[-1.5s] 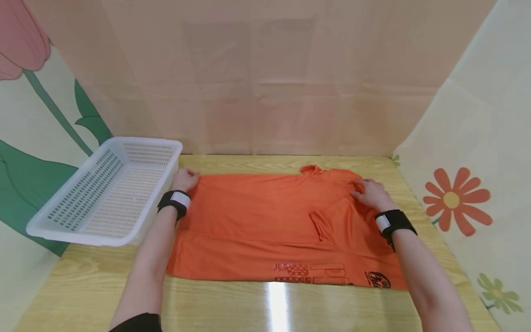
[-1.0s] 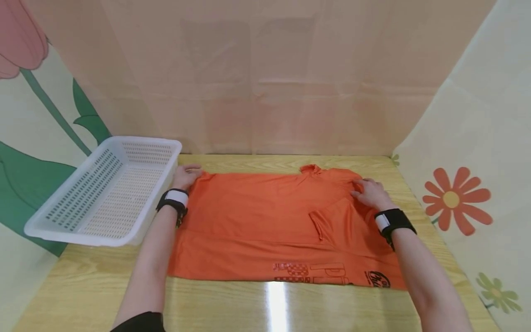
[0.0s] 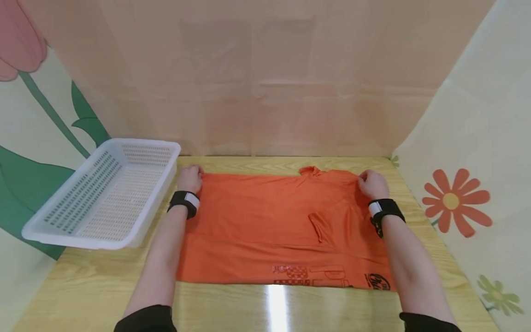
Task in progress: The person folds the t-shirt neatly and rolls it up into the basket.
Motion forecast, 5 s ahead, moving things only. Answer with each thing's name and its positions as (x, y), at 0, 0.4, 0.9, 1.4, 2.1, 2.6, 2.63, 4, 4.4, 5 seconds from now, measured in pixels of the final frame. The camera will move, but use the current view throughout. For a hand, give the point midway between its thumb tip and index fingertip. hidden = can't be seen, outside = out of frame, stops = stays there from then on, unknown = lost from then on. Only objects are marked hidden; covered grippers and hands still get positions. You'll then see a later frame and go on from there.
left hand: (215, 173) (214, 174) (212, 168) (208, 168) (203, 187) (199, 192) (199, 191) (224, 201) (225, 201) (245, 195)
right hand: (374, 179) (373, 179) (375, 173) (380, 173) (387, 195) (394, 197) (394, 197) (355, 191) (361, 220) (379, 215)

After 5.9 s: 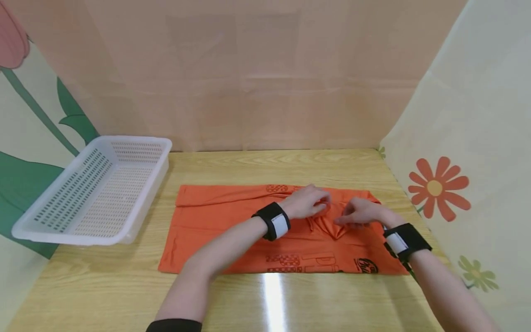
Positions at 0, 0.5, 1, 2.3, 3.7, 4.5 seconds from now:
left hand: (342, 207) (318, 214) (307, 228) (276, 203) (234, 193) (240, 207)
right hand: (355, 223) (358, 237) unknown

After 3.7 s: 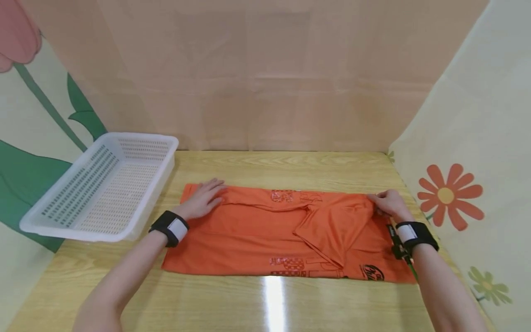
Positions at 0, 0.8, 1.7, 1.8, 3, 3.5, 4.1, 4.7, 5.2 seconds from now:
left hand: (239, 194) (245, 208) (256, 219) (260, 218) (249, 230) (251, 238) (250, 244) (262, 262) (267, 261)
right hand: (383, 201) (371, 195) (349, 214) (351, 212) (356, 214) (350, 201) (348, 199) (327, 182) (331, 183)

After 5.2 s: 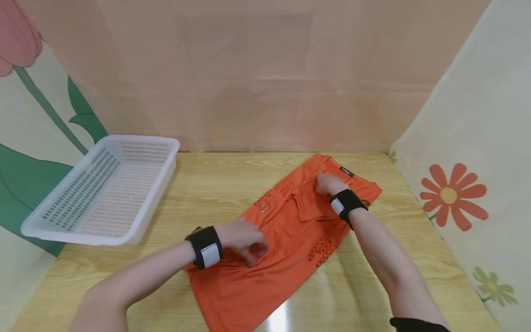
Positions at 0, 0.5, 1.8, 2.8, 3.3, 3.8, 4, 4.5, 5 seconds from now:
left hand: (270, 263) (278, 271) (313, 278) (282, 245) (272, 284) (270, 303) (275, 306) (277, 186) (269, 166)
right hand: (333, 183) (325, 183) (284, 173) (322, 182) (338, 208) (330, 234) (330, 235) (330, 193) (325, 182)

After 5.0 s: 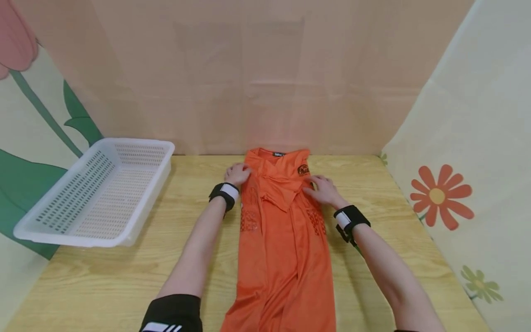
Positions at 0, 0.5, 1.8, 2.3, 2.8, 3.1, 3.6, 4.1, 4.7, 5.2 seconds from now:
left hand: (263, 168) (253, 163) (255, 282) (254, 290) (243, 327) outside (250, 325) (255, 309) (261, 293) (253, 296)
right hand: (318, 183) (310, 182) (344, 292) (351, 291) (352, 298) (352, 307) (351, 314) (347, 328) (331, 331) (294, 328)

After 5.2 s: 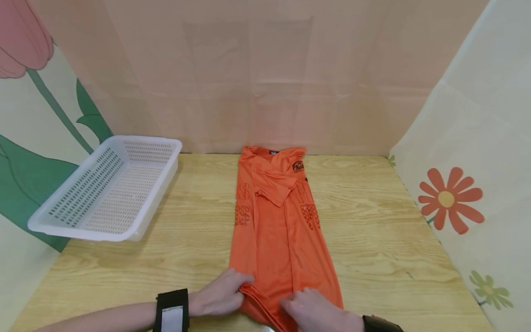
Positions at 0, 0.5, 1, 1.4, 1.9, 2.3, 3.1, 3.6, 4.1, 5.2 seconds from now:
left hand: (257, 295) (257, 293) (260, 299) (251, 311) (258, 305) (267, 313) (266, 312) (261, 301) (262, 305) (260, 309)
right hand: (298, 328) (304, 318) (324, 311) (345, 316) (347, 308) (334, 302) (337, 301) (338, 296) (335, 297) (336, 308)

